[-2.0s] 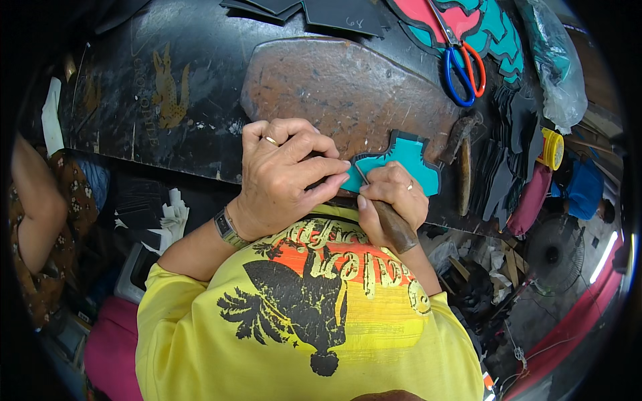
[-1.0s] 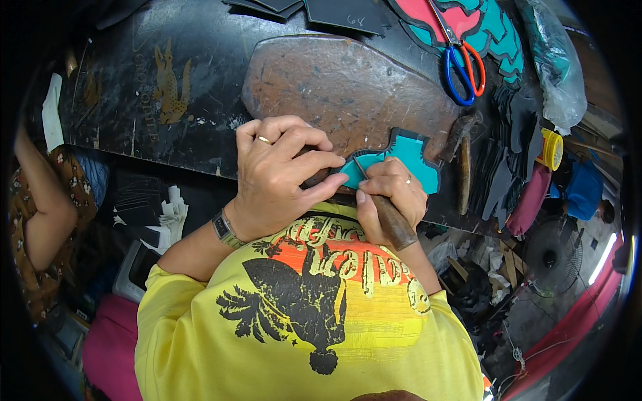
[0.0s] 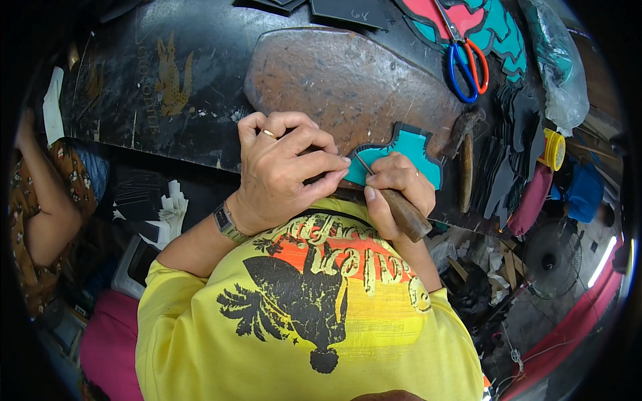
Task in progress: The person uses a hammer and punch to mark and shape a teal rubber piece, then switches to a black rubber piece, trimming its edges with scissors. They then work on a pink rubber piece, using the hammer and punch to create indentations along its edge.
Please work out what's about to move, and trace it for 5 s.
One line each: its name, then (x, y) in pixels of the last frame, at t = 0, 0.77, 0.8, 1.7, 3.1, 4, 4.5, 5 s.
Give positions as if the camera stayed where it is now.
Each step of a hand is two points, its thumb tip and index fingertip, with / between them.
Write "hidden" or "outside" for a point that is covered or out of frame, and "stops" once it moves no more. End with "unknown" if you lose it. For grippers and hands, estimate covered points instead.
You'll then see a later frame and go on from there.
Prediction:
wooden-handled awl: (399, 209) (389, 217) (391, 217) (393, 204) (381, 214) (391, 211) (388, 209) (477, 189)
wooden-handled hammer: (466, 156) (466, 156) (466, 156) (466, 156) (466, 156) (466, 156) (466, 156) (470, 137)
left hand: (336, 170)/(338, 165) (333, 176)/(335, 169) (333, 177)/(335, 170) (329, 172)/(331, 162) (330, 176)/(333, 168) (321, 180)/(331, 169) (317, 179)/(327, 169) (342, 206)/(365, 183)
right hand: (367, 187)/(372, 181) (360, 194)/(364, 188) (360, 197)/(365, 189) (361, 182)/(366, 177) (356, 189)/(359, 185) (357, 193)/(361, 187) (356, 195)/(359, 186) (464, 153)/(482, 148)

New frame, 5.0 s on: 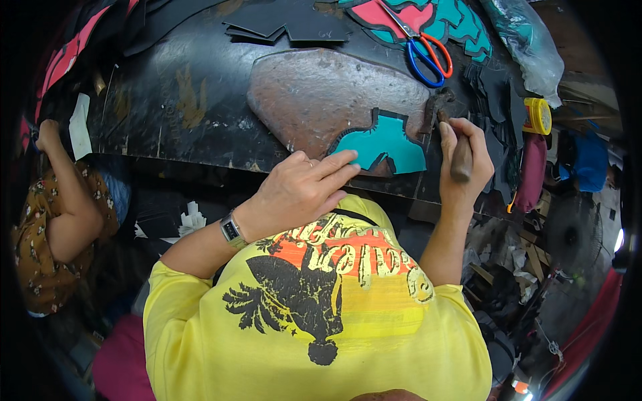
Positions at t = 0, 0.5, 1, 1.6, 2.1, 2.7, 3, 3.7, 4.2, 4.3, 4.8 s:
wooden-handled awl: (461, 158) (466, 185) (411, 193) (419, 188) (493, 204) (445, 205) (433, 195) (392, 206) (360, 191) (372, 194) (406, 173)
wooden-handled hammer: (443, 115) (456, 120) (377, 145) (397, 141) (502, 132) (435, 135) (422, 133) (367, 149) (332, 147) (349, 150) (396, 130)
teal and black rubber piece: (381, 143) (384, 141) (382, 134) (371, 144) (399, 119) (350, 96) (349, 94) (352, 94) (351, 94) (351, 92) (349, 111)
left hand: (339, 196)/(355, 170) (327, 199)/(351, 165) (328, 201)/(351, 165) (338, 199)/(361, 163) (364, 133)/(359, 123) (332, 96)/(326, 88) (333, 94)/(325, 85) (332, 96)/(324, 87) (330, 96)/(319, 88) (330, 93)/(319, 85) (339, 132)/(340, 116)
right hand: (440, 129)/(455, 120) (434, 148)/(452, 130) (382, 174)/(386, 143) (395, 169)/(405, 146) (470, 165)/(492, 142) (413, 168)/(432, 139) (403, 161)/(419, 134) (368, 183)/(376, 149) (347, 177)/(353, 151) (354, 176)/(365, 158) (393, 158)/(405, 143)

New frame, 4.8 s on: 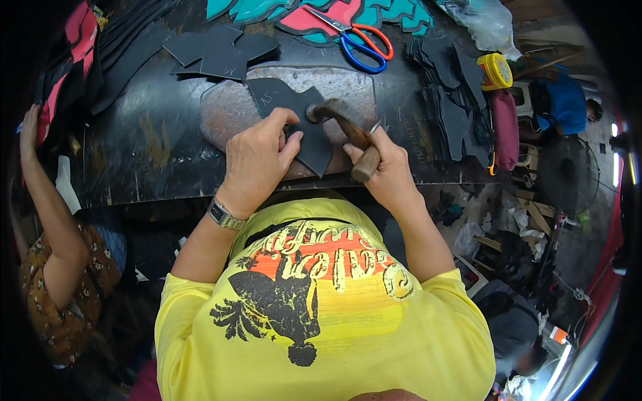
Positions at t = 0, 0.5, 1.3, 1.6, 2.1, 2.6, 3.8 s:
wooden-handled awl: (367, 162) (383, 142) (344, 132) (342, 134) (345, 145) (315, 143) (238, 48)
wooden-handled hammer: (347, 124) (403, 115) stops
teal and black rubber piece: (298, 118) (302, 121) (311, 113) (312, 126) (310, 143) (274, 157) hidden
stack of black rubber pieces: (221, 52) (221, 52) (221, 52) (221, 52) (221, 52) (228, 52) (208, 48)
left hand: (294, 141)/(291, 126) (317, 154)/(327, 128) (317, 126)/(312, 80) (315, 131)/(310, 95) (306, 146)/(313, 111) (208, 52)/(194, 30) (214, 70)/(208, 59)
right hand: (351, 151)/(360, 134) (368, 122)/(383, 102) (334, 121)/(339, 103) (330, 122)/(337, 104) (326, 136)/(337, 113) (311, 141)/(307, 124) (239, 52)/(231, 15)

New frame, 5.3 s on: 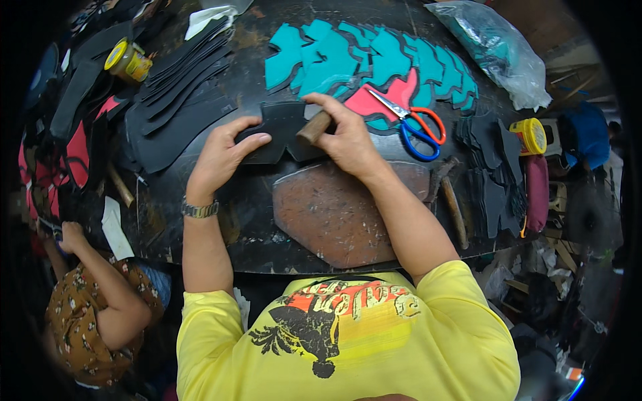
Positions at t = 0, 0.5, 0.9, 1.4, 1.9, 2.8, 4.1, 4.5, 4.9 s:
wooden-handled awl: (317, 125) (319, 131) (318, 141) (312, 145) (309, 127) (313, 103) (309, 102) stops
stack of black rubber pieces: (281, 130) (283, 132) (285, 132) (285, 129) (279, 130) (288, 133) (294, 135) (305, 142) (307, 142)
left hand: (267, 138)/(258, 125) (277, 168)/(260, 118) (272, 167)/(262, 118) (269, 167)/(262, 122) (265, 168)/(258, 121) (258, 164)/(255, 117) (283, 165)/(269, 98) (298, 172)/(282, 112) (297, 169)/(285, 112)
right hand: (312, 137)/(303, 101) (319, 143)/(310, 109) (319, 151)/(312, 121) (320, 154)/(309, 128) (302, 143)/(313, 116) (309, 116)/(318, 94) (306, 116)/(317, 94) (302, 114)/(315, 94) (301, 114)/(314, 93)

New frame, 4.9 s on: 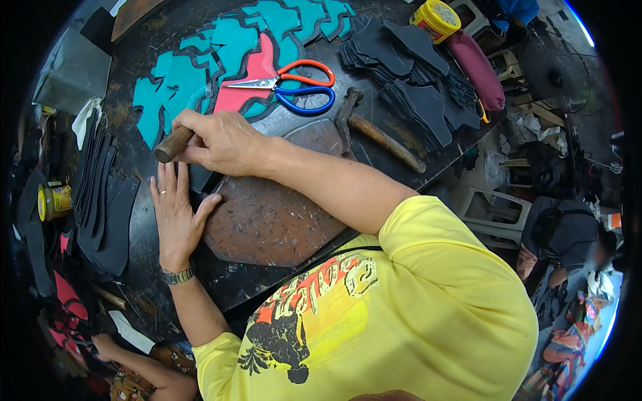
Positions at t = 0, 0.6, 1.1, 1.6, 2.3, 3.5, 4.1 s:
wooden-handled awl: (176, 142) (220, 111) (377, 91) (371, 118) stops
stack of black rubber pieces: (198, 176) (203, 168) (202, 166) (182, 180) stops
teal and black rubber piece: (147, 108) (147, 108) (147, 108) (148, 103) (111, 116) (285, 180) (323, 175)
scissors with red and blue handles: (280, 85) (280, 85) (280, 85) (280, 85) (280, 85) (287, 70) (380, 161)
left hand: (218, 195)/(178, 156) (215, 182)/(184, 146) (214, 179)/(180, 144) (158, 119)/(130, 116) (120, 128)/(114, 123) (295, 207)/(271, 200) (307, 195)/(303, 182)
right hand: (180, 155)/(180, 129) (210, 132)/(220, 107) (368, 100)/(378, 89) (242, 140)/(233, 114) (205, 135)/(197, 109) (320, 68)/(310, 54) (363, 191)/(361, 165)

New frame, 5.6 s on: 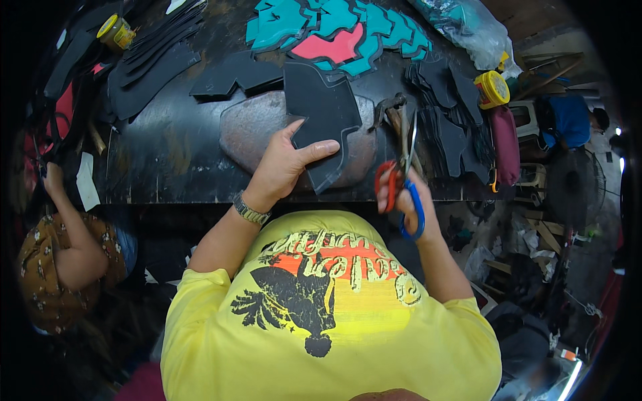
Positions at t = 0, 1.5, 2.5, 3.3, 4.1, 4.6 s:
scissors with red and blue handles: (405, 172) (368, 201) stops
left hand: (332, 142)/(333, 127) (331, 131)/(338, 127) stops
right hand: (401, 192)/(382, 177) (359, 213)/(359, 213) (361, 210)/(355, 212) (361, 213)/(354, 212) (352, 217)/(356, 215) (357, 214)/(356, 214)

